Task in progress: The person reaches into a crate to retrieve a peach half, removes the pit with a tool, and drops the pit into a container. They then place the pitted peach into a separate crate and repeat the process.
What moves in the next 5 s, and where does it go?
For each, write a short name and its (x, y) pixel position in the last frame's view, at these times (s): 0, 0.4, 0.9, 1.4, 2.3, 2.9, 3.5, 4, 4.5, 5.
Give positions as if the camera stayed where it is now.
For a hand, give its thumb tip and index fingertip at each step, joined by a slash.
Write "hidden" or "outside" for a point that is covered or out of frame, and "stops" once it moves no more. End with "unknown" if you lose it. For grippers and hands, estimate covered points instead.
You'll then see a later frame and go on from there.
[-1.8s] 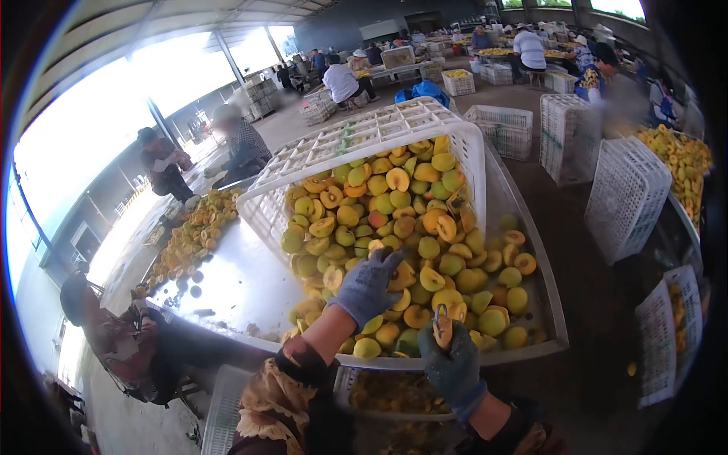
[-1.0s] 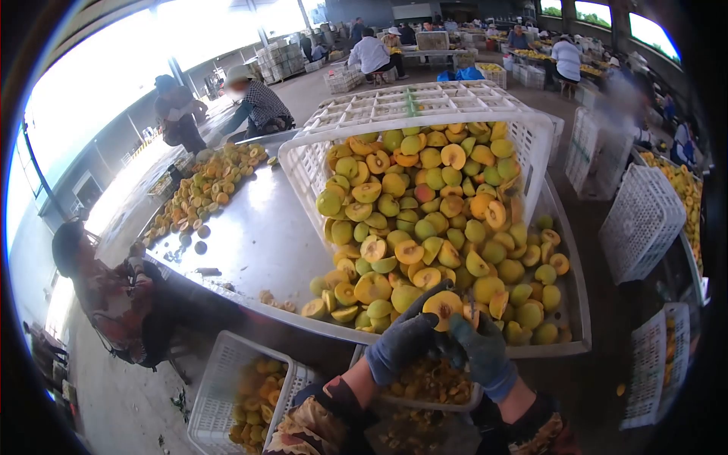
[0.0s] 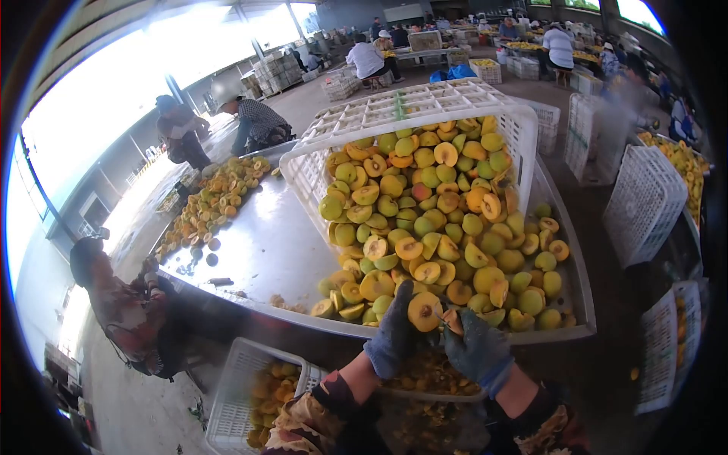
wooden-handled pitting tool: (452, 321) (443, 323) (437, 325) (436, 320) (433, 329) (433, 332) (428, 342) (433, 341) (434, 336) (442, 350)
left hand: (404, 285)/(435, 294) (429, 310)/(428, 295) (439, 317)/(429, 298) (433, 309)/(430, 294) (442, 318)/(435, 301) (434, 314)/(430, 301) (438, 336)/(440, 300) (433, 320)/(436, 298) (422, 306)/(422, 292) (423, 356)/(431, 335)
right hand: (450, 329)/(456, 317) (442, 339)/(452, 321) (436, 344)/(444, 326) (433, 337)/(444, 318) (430, 348)/(434, 328) (424, 353)/(423, 355) (420, 363)/(430, 366) (426, 359)/(425, 351) (443, 350)/(445, 334) (448, 357)/(444, 348)

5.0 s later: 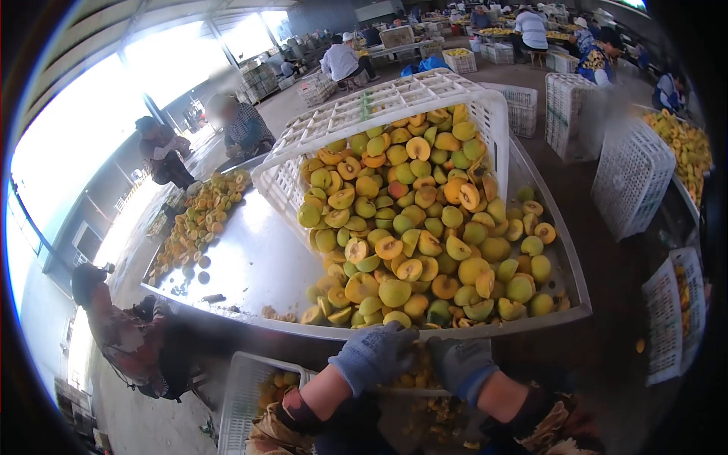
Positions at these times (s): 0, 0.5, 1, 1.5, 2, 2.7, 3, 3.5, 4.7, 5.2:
wooden-handled pitting tool: (430, 348) (440, 361) (432, 344) (483, 310) (476, 276) (481, 285) (470, 290) (435, 318) (434, 315) (430, 323)
orange-yellow peach half: (469, 197) (469, 197) (469, 197) hidden hidden (458, 286) (432, 294) (418, 310) (412, 308) (418, 313)
left hand: (409, 355)/(416, 333) (398, 366)/(384, 342) (370, 296)/(355, 266) (475, 210)/(472, 189) (448, 289)/(446, 280) (457, 297)/(462, 270) (422, 282)/(446, 283) (432, 317)/(432, 291) (416, 297)/(423, 288) (405, 292)/(425, 297)
right hand: (436, 353)/(432, 345) (451, 370)/(445, 363) (435, 359)/(438, 342) (469, 320)/(471, 303) (464, 280)/(465, 281) (464, 295)/(458, 299) (456, 304)/(453, 305) (436, 328)/(444, 320) (439, 332)/(445, 313) (434, 341)/(438, 320)

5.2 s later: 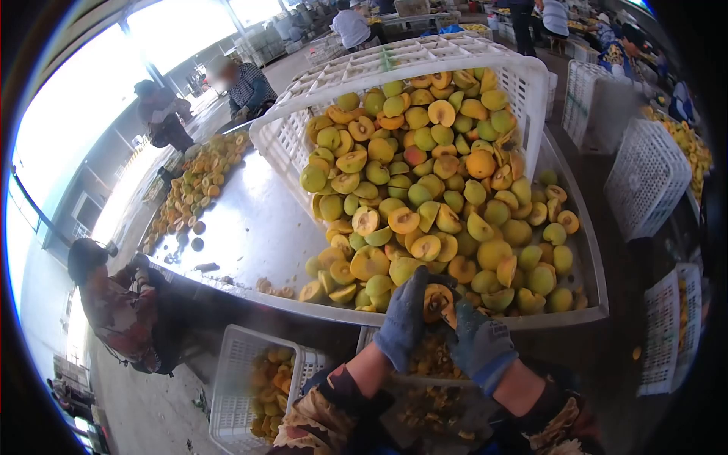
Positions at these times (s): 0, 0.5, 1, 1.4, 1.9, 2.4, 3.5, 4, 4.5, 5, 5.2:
wooden-handled pitting tool: (448, 313) (448, 314) (440, 324) (439, 331) (430, 356) (439, 381) hidden (538, 252) (516, 262) (493, 272) (484, 280)
orange-yellow peach half: (437, 301) (435, 300) (435, 306) (436, 309) (420, 291) hidden hidden hidden hidden hidden hidden
large orange peach half: (480, 164) (480, 164) (480, 164) (480, 164) (480, 164) (480, 164) hidden hidden (464, 286) (454, 285) (445, 285)
left hand: (424, 276)/(445, 282) (447, 294)/(449, 282) (436, 278)/(447, 292) (437, 279)/(444, 293) (415, 267)/(431, 268) (360, 344)/(346, 332) (494, 183)/(482, 164) (450, 292)/(469, 251) (450, 281)/(459, 255) (415, 265)/(465, 271) (418, 262)/(457, 270)
right hand: (451, 333)/(458, 309) (448, 334)/(454, 310) (443, 344)/(448, 319) (435, 349)/(431, 344) (433, 366)/(436, 360) (449, 393)/(444, 383) (444, 379)/(444, 373) (507, 291)/(505, 273) (496, 283)/(485, 286) (480, 280)/(475, 282) (469, 295)/(477, 284)

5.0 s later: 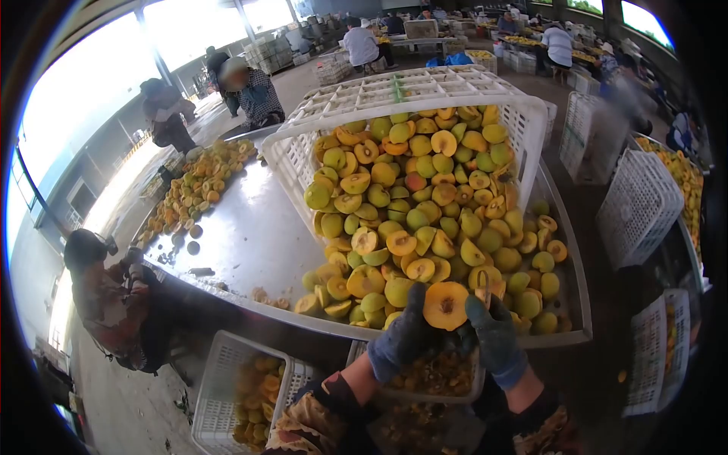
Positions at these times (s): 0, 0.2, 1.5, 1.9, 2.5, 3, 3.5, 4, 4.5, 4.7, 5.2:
wooden-handled pitting tool: (483, 295) (475, 302) (444, 335) (439, 341) (437, 340) (448, 338) (449, 329) (442, 361) (443, 358) stops
large orange peach half: (446, 306) (438, 305) (437, 317) (428, 326) (430, 321) (436, 319) (435, 319) hidden hidden hidden hidden
yellow peach half: (400, 242) (400, 242) (400, 242) (400, 242) (400, 242) (400, 242) (400, 242) (400, 242) (400, 242) (400, 250) (397, 273)
left hand: (412, 285)/(457, 293) (415, 282)/(450, 291) (439, 314)/(443, 296) (443, 337)/(440, 298) (439, 314)/(441, 297) (455, 324)/(452, 292) (454, 318)/(453, 288) (307, 358)/(292, 349) (392, 255)/(378, 234) (412, 248)/(402, 223) (411, 276)/(400, 260)
right hand: (471, 302)/(466, 303) (460, 315)/(468, 305) (439, 348)/(442, 339) (431, 357)/(426, 350) (436, 358)/(427, 359) (447, 354)/(434, 350) (457, 344)/(456, 331) (461, 367)/(462, 358) (447, 395)/(448, 388) (445, 396)/(444, 389) (446, 374)/(443, 354)

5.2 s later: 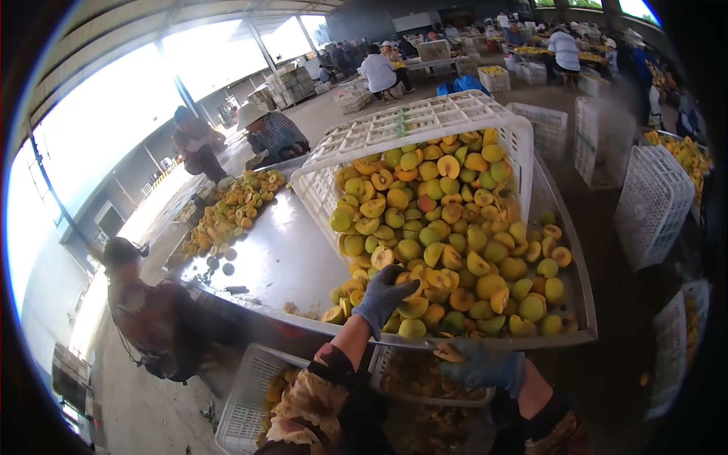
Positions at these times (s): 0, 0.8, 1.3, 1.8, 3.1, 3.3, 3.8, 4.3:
wooden-handled pitting tool: (448, 351) (451, 325) (446, 332) (445, 336) (440, 342) (437, 345) (439, 347) (436, 340)
yellow peach half: (407, 282) (436, 318) (434, 325) stops
left hand: (417, 283)/(409, 271) (446, 331)/(444, 305) (447, 328)/(442, 307) (435, 311)/(442, 310) (442, 323)/(430, 288) (440, 325)/(430, 285) (442, 339)/(438, 287) (435, 311)/(436, 300)
right hand: (449, 370)/(447, 351) (452, 335)/(459, 317) (446, 352)/(455, 323) (447, 352)/(451, 325) (435, 358)/(430, 350) (436, 356)/(432, 348) (443, 360)/(444, 345) (429, 353)/(426, 355)

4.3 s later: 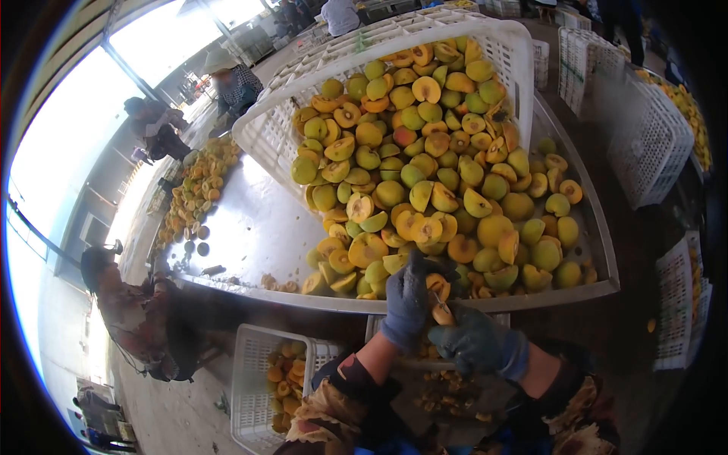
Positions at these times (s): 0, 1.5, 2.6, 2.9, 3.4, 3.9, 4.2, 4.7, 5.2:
wooden-handled pitting tool: (441, 313) (444, 353) (463, 277) (454, 291) (450, 300) (440, 307) stops
yellow peach half: (427, 229) hidden (440, 283) (426, 288) stops
left hand: (434, 271)/(432, 255) (430, 241)/(440, 207) (443, 288)/(427, 253) (433, 280)/(441, 261) (446, 295)/(441, 271) (437, 293)/(431, 259) (432, 286)/(429, 263) (433, 296)/(434, 260) (429, 281)/(435, 266)
right hand: (434, 332)/(431, 333) (454, 363)/(452, 352) (452, 290)/(458, 284) (453, 301)/(459, 289) (453, 319)/(458, 292) (445, 327)/(438, 290) (436, 330)/(431, 316) (435, 328)/(428, 315) (434, 339)/(430, 340)

